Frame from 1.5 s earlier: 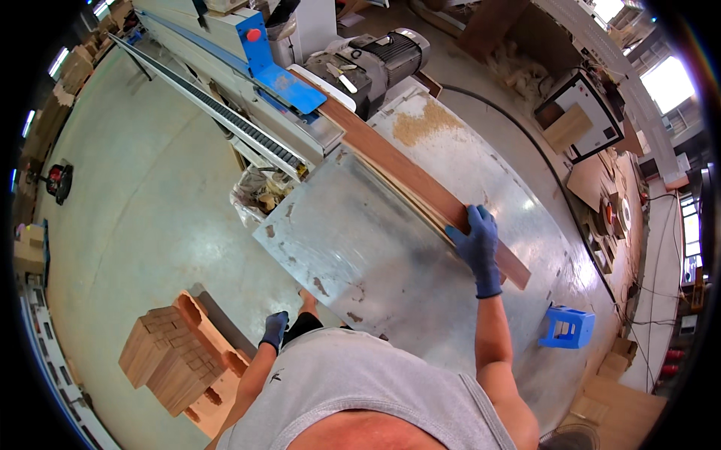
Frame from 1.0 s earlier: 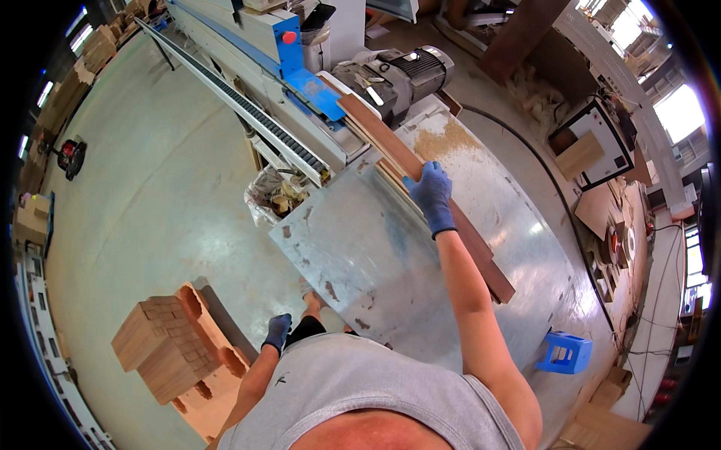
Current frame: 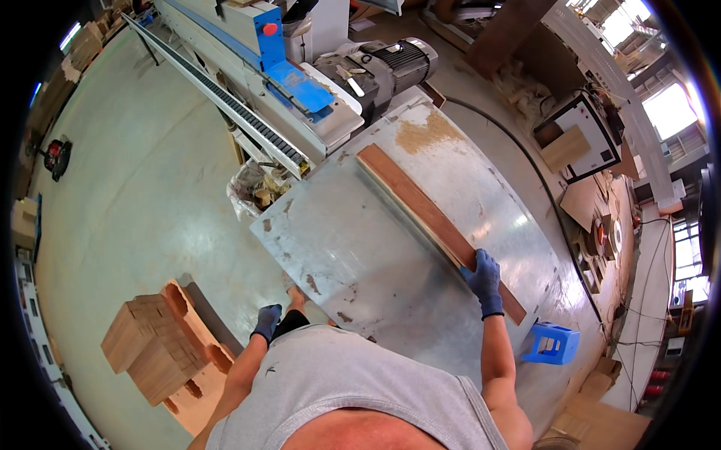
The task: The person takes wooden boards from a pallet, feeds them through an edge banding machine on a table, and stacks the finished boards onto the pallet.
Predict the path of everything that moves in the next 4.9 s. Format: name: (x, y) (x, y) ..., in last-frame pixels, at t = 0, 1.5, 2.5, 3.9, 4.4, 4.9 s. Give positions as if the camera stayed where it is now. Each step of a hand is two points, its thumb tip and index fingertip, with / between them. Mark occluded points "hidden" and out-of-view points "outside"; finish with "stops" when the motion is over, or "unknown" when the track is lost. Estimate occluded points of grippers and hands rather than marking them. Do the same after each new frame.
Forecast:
bundle of wooden boards: (437, 229) (426, 221) (425, 220) (431, 218) (403, 252) (351, 311)
long brown wooden board: hidden (376, 142) (417, 188) hidden hidden hidden
left hand: (280, 306)/(281, 309) (280, 298)/(282, 301) (277, 306)/(278, 308) (273, 302)/(273, 304) (267, 288)/(272, 290) (245, 271)/(262, 269)
right hand: (462, 267)/(476, 254) (441, 238)/(456, 221) (464, 251)/(471, 231) (438, 213)/(434, 211) (406, 253)/(402, 243) (356, 320)/(356, 299)

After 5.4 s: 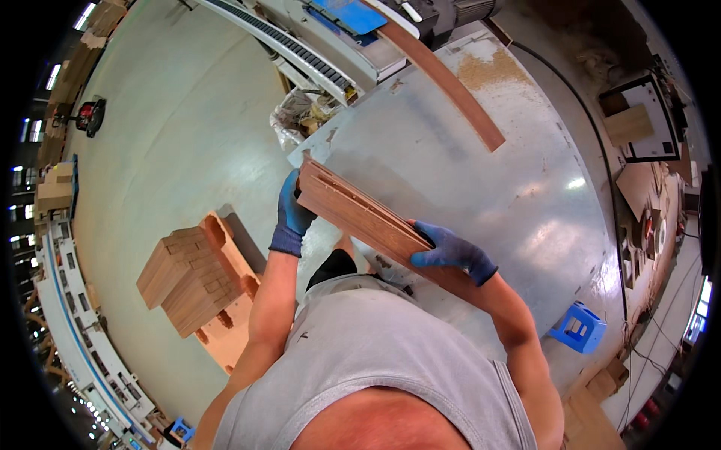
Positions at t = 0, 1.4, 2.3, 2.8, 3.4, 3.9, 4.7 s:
bundle of wooden boards: (400, 238) (424, 228) (424, 222) (422, 226) (426, 234) (429, 239) (432, 243)
long brown wooden board: (442, 79) (444, 96) hidden hidden hidden hidden hidden
left hand: (299, 175)/(313, 171) (416, 197)/(416, 173) (424, 200)/(427, 181) (376, 122)/(384, 112) (377, 134)/(398, 138) (372, 147)/(391, 146) (432, 213)/(438, 191)
right hand: (416, 262)/(409, 224) (478, 152)/(475, 145) (436, 276)/(466, 243) (421, 270)/(451, 239) (421, 273)/(452, 238) (425, 280)/(454, 243) (430, 278)/(455, 243)

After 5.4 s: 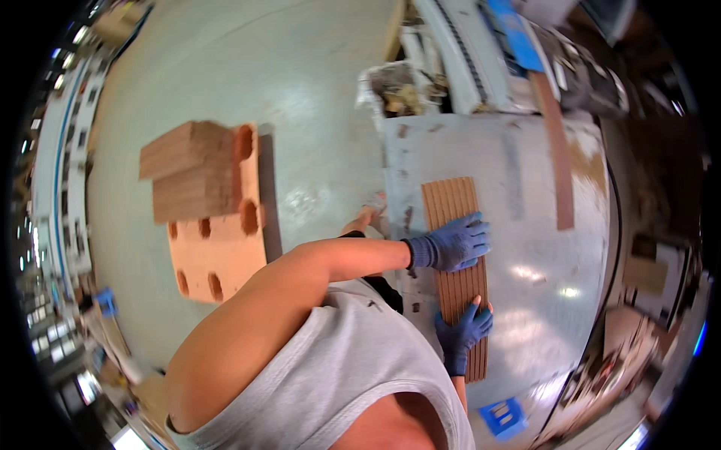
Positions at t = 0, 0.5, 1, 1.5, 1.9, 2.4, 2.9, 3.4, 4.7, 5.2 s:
bundle of wooden boards: (460, 276) (385, 217) (281, 166) (186, 183) (179, 188) (169, 187) (163, 188) (162, 187) (176, 178) (174, 174)
left hand: (475, 261)/(485, 247) (343, 199)/(371, 196) (266, 176)/(294, 165) (185, 198)/(200, 180) (181, 196)/(187, 191) (167, 194)/(172, 190) (161, 193)/(166, 190) (162, 192)/(167, 188) (170, 179)/(181, 187) (169, 175)/(179, 184)
right hand: (443, 313)/(478, 296) (403, 264)/(427, 234) (307, 208)/(319, 163) (190, 187)/(195, 176) (181, 189)/(188, 185) (167, 189)/(178, 181) (159, 187)/(172, 181) (176, 184)/(185, 177) (212, 170)/(219, 165) (226, 170)/(235, 166)

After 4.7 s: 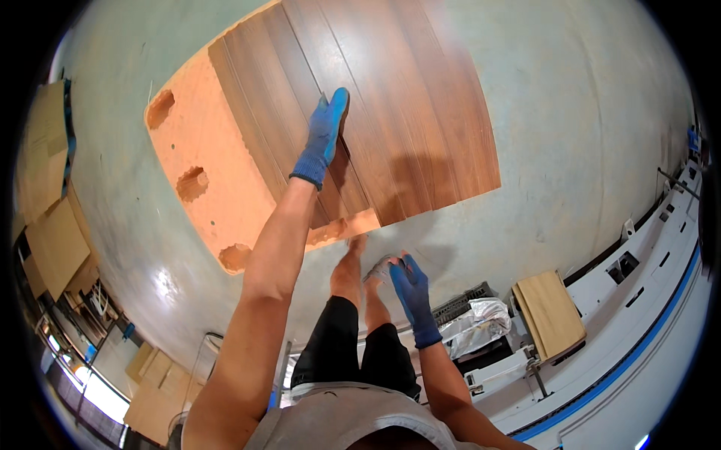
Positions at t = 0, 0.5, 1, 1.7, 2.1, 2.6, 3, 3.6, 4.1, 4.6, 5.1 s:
bundle of wooden boards: (347, 101) (358, 98) (365, 95) (365, 82) stops
left hand: (341, 92)/(326, 94) (354, 90)/(333, 90) (355, 91)/(337, 93) (321, 270)/(325, 272) (316, 318)/(318, 319) (340, 322)/(341, 315) (302, 340)/(301, 337) (323, 348)/(326, 335) (297, 333)/(296, 321) (357, 338)/(354, 335) (390, 397)/(394, 386)
right hand: (394, 268)/(401, 253) (394, 268)/(400, 254) (410, 287)/(417, 274) (426, 323)/(427, 324) (437, 359)/(434, 359) (411, 416)/(418, 416) (384, 430)/(393, 433) (356, 427)/(365, 428) (337, 424)/(346, 428) (332, 424)/(340, 427) (338, 431)/(342, 433)

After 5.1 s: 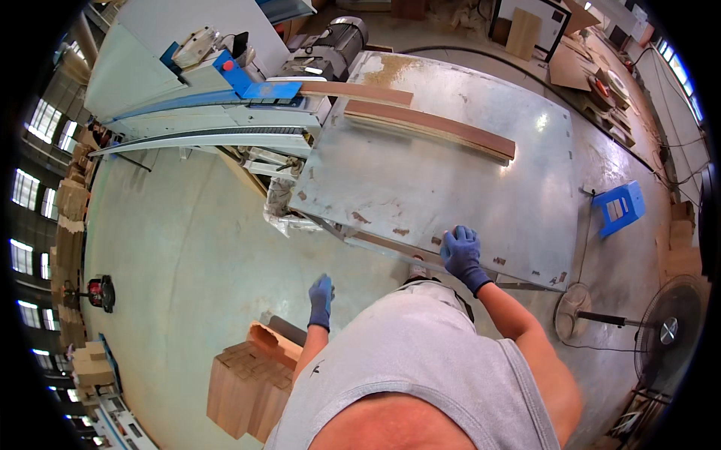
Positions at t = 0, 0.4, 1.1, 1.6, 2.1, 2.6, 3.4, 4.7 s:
left hand: (327, 278)/(326, 275) (348, 217)/(330, 207) (360, 226)/(335, 212) (363, 224)/(333, 210) (363, 225)/(334, 210) (364, 226)/(334, 211) (360, 226)/(334, 215) (369, 222)/(333, 210)
right hand: (446, 249)/(449, 238) (465, 221)/(470, 205) (468, 218)/(472, 203) (467, 217)/(472, 202) (468, 217)/(473, 202) (468, 218)/(473, 203) (322, 253)/(305, 256) (439, 203)/(440, 191)

